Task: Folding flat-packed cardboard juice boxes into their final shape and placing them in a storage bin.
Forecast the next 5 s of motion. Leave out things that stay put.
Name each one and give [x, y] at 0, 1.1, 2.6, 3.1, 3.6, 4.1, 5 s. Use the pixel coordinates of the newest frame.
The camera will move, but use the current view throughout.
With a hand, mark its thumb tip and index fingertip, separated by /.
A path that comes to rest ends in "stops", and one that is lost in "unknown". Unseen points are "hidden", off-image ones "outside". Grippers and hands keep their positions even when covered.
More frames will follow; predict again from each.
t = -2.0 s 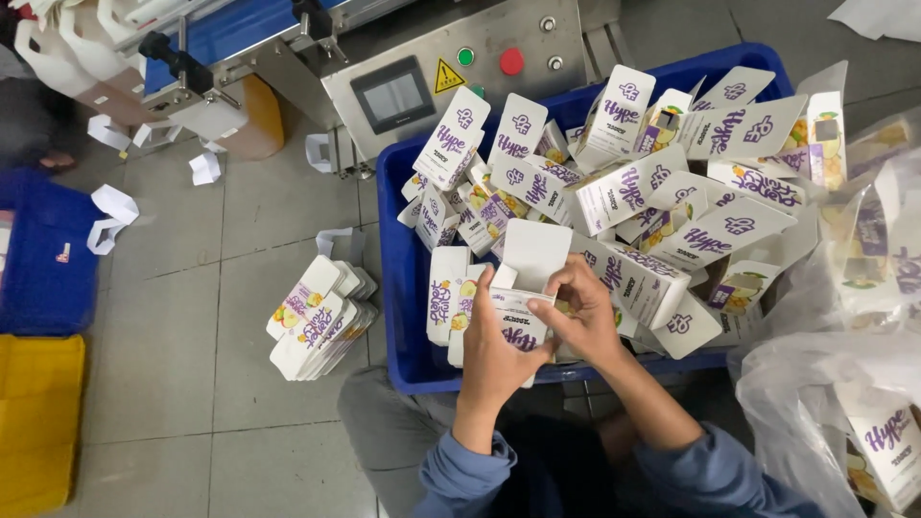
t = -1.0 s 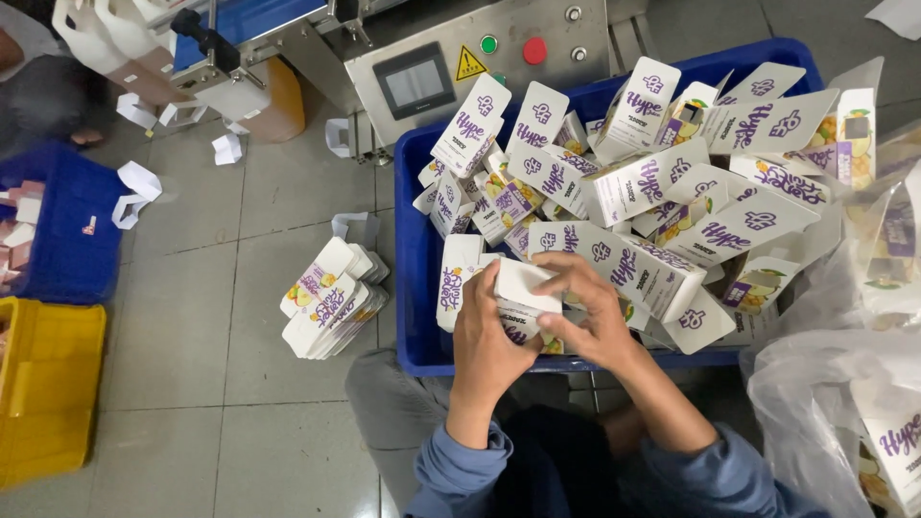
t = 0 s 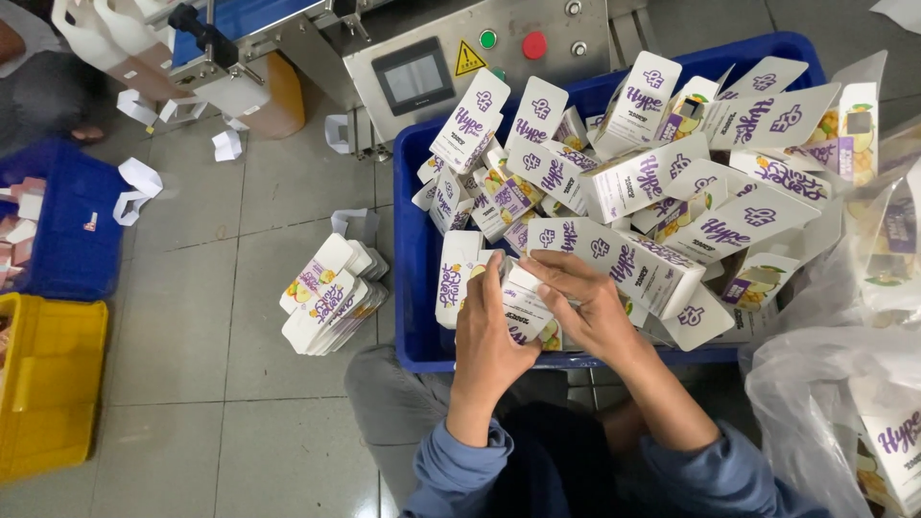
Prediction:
white and purple Hype juice box: [525, 304] [519, 301] [591, 75] stops
white and purple Hype juice box: [458, 279] [458, 279] [452, 278] [429, 272] [378, 285] [455, 284] [545, 297]
flat Hype juice box blank: hidden hidden hidden [483, 248] [574, 220] [531, 247] [445, 301]
left hand: [538, 336]/[499, 248] [532, 332]/[493, 245] [483, 297]/[435, 273] [455, 291]/[437, 285] [411, 299]/[381, 288] [451, 289]/[438, 266] [540, 327]/[493, 255]
right hand: [543, 286]/[522, 260] [507, 330]/[499, 267] [534, 309]/[527, 277] [526, 307]/[519, 265] [590, 236]/[590, 222] [509, 307]/[509, 257] [559, 303]/[566, 230]

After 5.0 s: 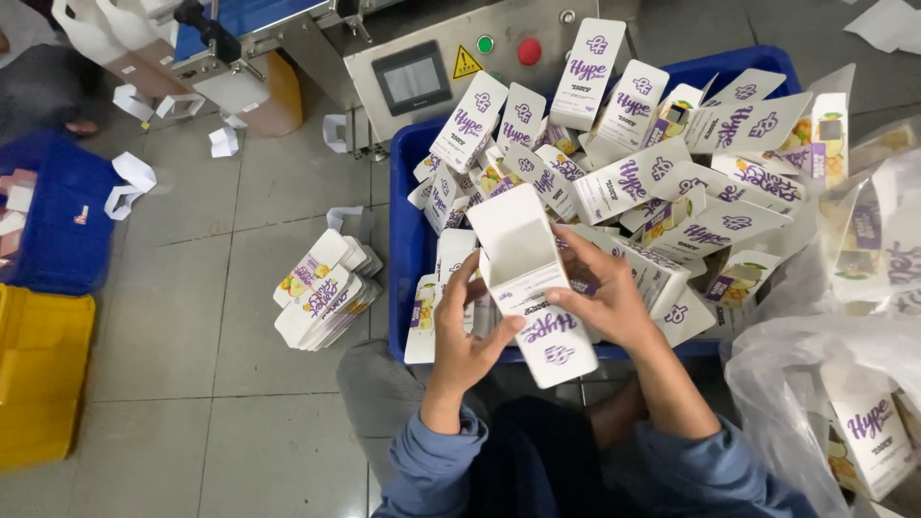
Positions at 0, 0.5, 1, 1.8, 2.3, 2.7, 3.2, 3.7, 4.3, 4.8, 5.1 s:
white and purple Hype juice box: [531, 292] [524, 316] [537, 325] [519, 321] [514, 319] [511, 309] stops
left hand: [526, 320]/[482, 250] [530, 319]/[507, 300] [513, 315]/[519, 296] [539, 332]/[507, 292] [559, 340]/[454, 261] [535, 337]/[444, 259] [534, 342]/[443, 261] [532, 340]/[435, 259] [531, 344]/[481, 260] [532, 341]/[479, 257] [534, 338]/[484, 253]
right hand: [545, 299]/[554, 229] [535, 302]/[537, 301] [545, 289]/[564, 253] [535, 306]/[550, 309] [520, 310]/[528, 296] [526, 307]/[518, 276] [524, 298]/[497, 273] [506, 319]/[488, 272] [542, 297]/[515, 279] [539, 296]/[522, 275] [538, 293]/[523, 278]

